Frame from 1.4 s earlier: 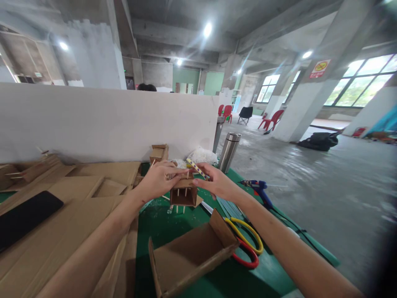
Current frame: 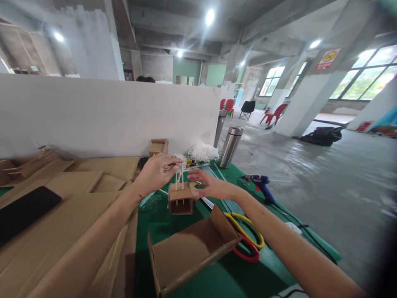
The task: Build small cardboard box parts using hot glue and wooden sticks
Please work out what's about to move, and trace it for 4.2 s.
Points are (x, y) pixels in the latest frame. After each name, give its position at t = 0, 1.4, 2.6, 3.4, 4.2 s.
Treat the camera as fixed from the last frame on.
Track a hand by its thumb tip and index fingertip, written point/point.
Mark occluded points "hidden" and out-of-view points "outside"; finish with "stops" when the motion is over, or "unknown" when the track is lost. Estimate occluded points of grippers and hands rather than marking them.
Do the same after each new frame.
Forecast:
small cardboard box with two holes: (181, 199) (201, 173) (188, 189) (158, 189) (192, 261)
long open cardboard tray: (193, 251) (193, 251) (193, 251) (195, 198) (181, 198)
pair of thin wooden sticks: (180, 179) (156, 176) (133, 193) stops
left hand: (178, 166)/(186, 164) (148, 135)/(151, 137) (186, 206)/(182, 171) (171, 211)/(152, 172) outside/(181, 228)
right hand: (191, 195)/(187, 174) (215, 165)/(206, 162) (209, 186)/(206, 194) (190, 211)/(187, 212) (239, 237)/(234, 227)

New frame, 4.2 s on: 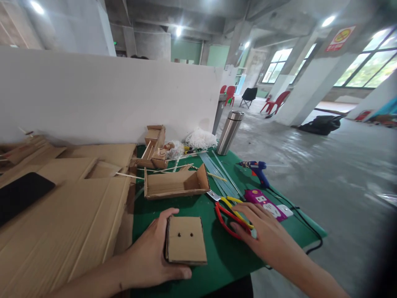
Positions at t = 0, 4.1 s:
red and yellow handled scissors: (230, 212) (236, 197)
left hand: (184, 275)/(176, 211) (185, 264)/(180, 215)
right hand: (232, 218)/(228, 210) (293, 160)/(281, 159)

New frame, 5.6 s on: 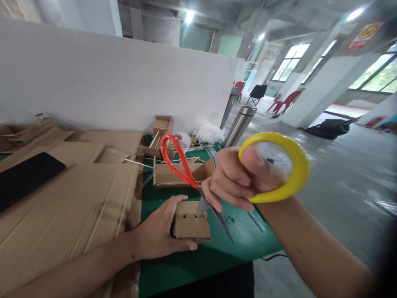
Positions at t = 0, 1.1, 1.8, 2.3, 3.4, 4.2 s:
small cardboard box with two holes: (192, 222) (192, 223) (190, 233) (191, 229) (193, 247) (194, 240)
red and yellow handled scissors: (214, 184) (215, 183) (206, 192) (217, 200) (221, 212) (227, 209)
left hand: (193, 248)/(192, 202) (194, 250)/(191, 207) (191, 273)/(203, 225) (195, 257)/(196, 207) (194, 281)/(207, 226) (181, 253)/(199, 209)
right hand: (247, 146)/(247, 184) (236, 137)/(239, 179) (221, 145)/(235, 185) (237, 152)/(244, 195) (249, 184)/(247, 221) (260, 176)/(252, 218)

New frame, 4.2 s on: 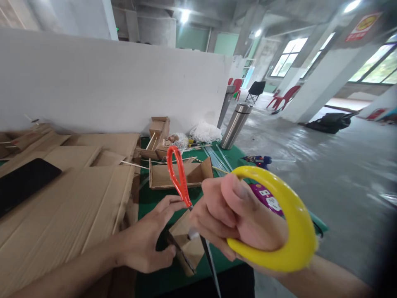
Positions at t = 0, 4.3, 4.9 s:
small cardboard box with two holes: (188, 242) (187, 251) (184, 234)
red and yellow handled scissors: (205, 214) (212, 215) (267, 203)
left hand: (175, 255)/(193, 210) (188, 285)/(191, 226) (187, 264)/(189, 216)
right hand: (228, 181)/(234, 221) (278, 150)/(265, 212) outside/(350, 210)

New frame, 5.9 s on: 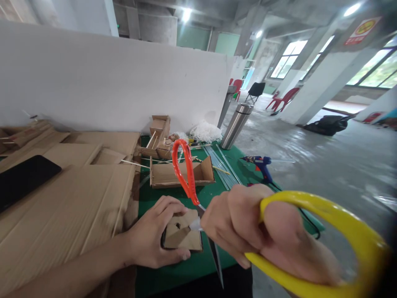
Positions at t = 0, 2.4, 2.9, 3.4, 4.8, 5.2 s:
small cardboard box with two holes: (183, 232) (183, 248) (187, 235) (188, 238) (192, 241) (195, 241)
red and yellow handled scissors: (214, 215) hidden (209, 229) (205, 222) (192, 203) (285, 203)
left hand: (187, 255)/(190, 214) (186, 275)/(204, 221) (184, 283)/(192, 216) (188, 266)/(195, 228) (183, 270)/(198, 219) (183, 252)/(194, 214)

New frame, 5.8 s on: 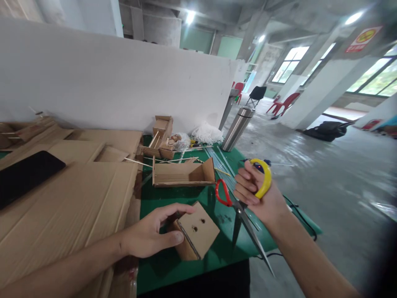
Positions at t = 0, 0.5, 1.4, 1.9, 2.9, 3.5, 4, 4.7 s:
small cardboard box with two holes: (196, 233) (191, 232) (191, 228) (186, 228) (188, 214) (189, 219) (192, 228) (194, 228)
red and yellow handled scissors: (243, 203) (226, 199) (230, 202) (253, 187) (216, 209) stops
left hand: (189, 238)/(198, 213) (187, 233)/(192, 217) (180, 220)/(182, 209) (167, 220)/(185, 196) (180, 220)/(183, 205) (181, 226)/(181, 216) (184, 236)/(182, 223) (186, 238)/(183, 225)
right hand: (244, 160)/(249, 179) (219, 168)/(223, 179) (221, 175)/(226, 183) (227, 189)/(246, 193) (206, 178)/(207, 183) (178, 165)/(178, 161) (168, 167)/(169, 164) (156, 163)/(158, 161)

